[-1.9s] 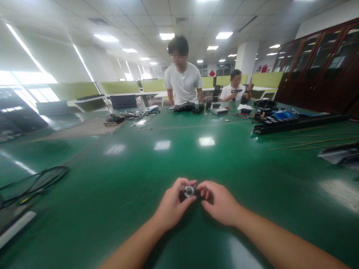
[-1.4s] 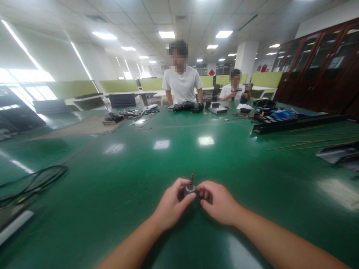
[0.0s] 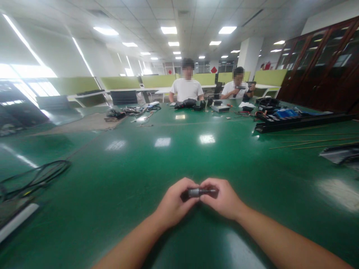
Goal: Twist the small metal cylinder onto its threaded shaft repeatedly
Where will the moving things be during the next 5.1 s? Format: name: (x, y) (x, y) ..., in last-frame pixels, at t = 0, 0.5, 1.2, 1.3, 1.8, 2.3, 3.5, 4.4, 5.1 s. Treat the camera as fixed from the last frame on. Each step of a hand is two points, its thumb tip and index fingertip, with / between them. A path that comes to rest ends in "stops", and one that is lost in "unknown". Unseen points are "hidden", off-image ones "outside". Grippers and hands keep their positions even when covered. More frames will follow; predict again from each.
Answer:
right hand: (203, 197)/(199, 191) (204, 195)/(200, 191) (204, 197)/(202, 194) (204, 196)/(202, 194) (204, 196)/(203, 194) (204, 196)/(204, 194) (203, 194)/(206, 192) stops

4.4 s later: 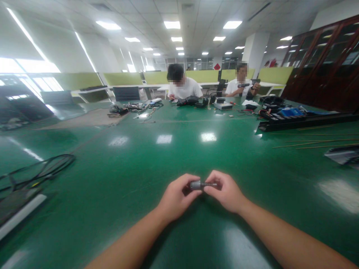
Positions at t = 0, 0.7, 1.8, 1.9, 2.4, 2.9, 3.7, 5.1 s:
small metal cylinder with threaded shaft: (198, 185) (198, 185) (196, 182) (196, 182) (194, 181) (194, 179) stops
left hand: (200, 192)/(200, 182) (199, 191)/(199, 181) (198, 189)/(198, 178) (198, 188)/(197, 178) (197, 187)/(196, 177) (196, 185)/(195, 175) stops
right hand: (205, 188)/(209, 187) (206, 188)/(209, 187) (206, 185)/(209, 184) (206, 184)/(208, 183) (206, 183)/(208, 181) (207, 181)/(208, 179) stops

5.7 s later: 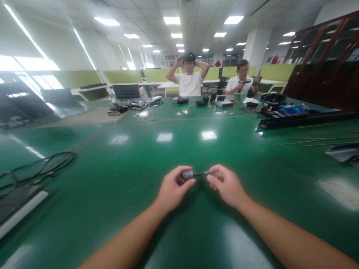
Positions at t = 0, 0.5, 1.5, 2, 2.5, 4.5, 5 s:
small metal cylinder with threaded shaft: (191, 174) (185, 170) (98, 221) outside outside outside (91, 225)
left hand: (194, 180)/(192, 171) (189, 174)/(180, 171) unknown
right hand: (208, 177)/(208, 175) (207, 178)/(208, 176) (204, 182)/(204, 179) (204, 183)/(204, 179) (203, 184)/(203, 181) (202, 195)/(195, 181) (202, 195)/(195, 181)

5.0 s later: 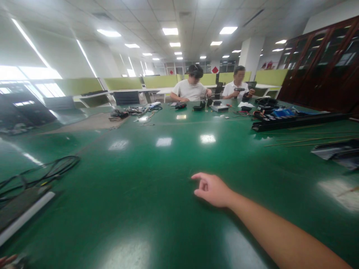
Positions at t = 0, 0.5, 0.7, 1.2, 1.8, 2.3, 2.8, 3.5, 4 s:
small metal cylinder with threaded shaft: (98, 215) (146, 188) (159, 180) (180, 182) (183, 181) (187, 184) (188, 186) stops
right hand: (197, 193)/(191, 180) (199, 187)/(197, 181) (200, 188)/(198, 181) (203, 181)/(205, 179) (199, 188)/(197, 171) (199, 191)/(196, 177) (195, 192)/(194, 187) stops

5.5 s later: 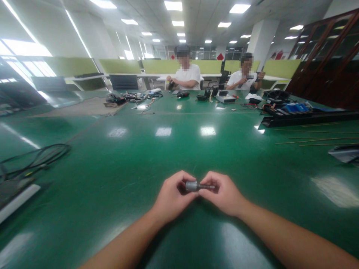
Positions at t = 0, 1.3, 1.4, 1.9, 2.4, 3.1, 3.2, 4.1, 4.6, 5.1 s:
small metal cylinder with threaded shaft: (195, 186) (193, 185) (193, 185) (192, 184) (192, 184) (191, 184) (191, 184) (190, 182) stops
left hand: (199, 191)/(195, 185) (198, 190)/(193, 183) (198, 190)/(193, 183) (198, 190)/(192, 183) (197, 190)/(192, 182) (197, 189)/(192, 182) (197, 189)/(192, 181) (194, 188)/(190, 180) stops
right hand: (200, 193)/(203, 190) (202, 189)/(204, 188) (202, 188)/(205, 188) (202, 188)/(205, 188) (202, 187)/(204, 187) (202, 188)/(205, 187) (203, 187)/(205, 187) (203, 186)/(205, 185) stops

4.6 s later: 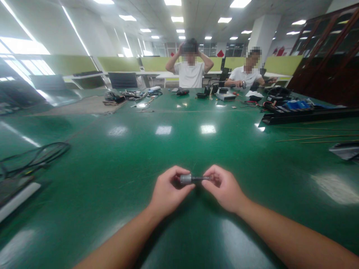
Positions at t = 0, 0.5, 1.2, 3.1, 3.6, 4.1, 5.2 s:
small metal cylinder with threaded shaft: (189, 179) (188, 178) (188, 178) (113, 182) (66, 219) outside outside
left hand: (193, 184)/(189, 177) (192, 184)/(188, 176) (192, 183)/(187, 175) (140, 181)/(132, 171) unknown
right hand: (203, 182)/(205, 180) (204, 181)/(205, 180) (205, 180)/(206, 179) (214, 165)/(215, 180) (210, 167)/(212, 183) (200, 179)/(204, 185) (197, 196)/(194, 191)

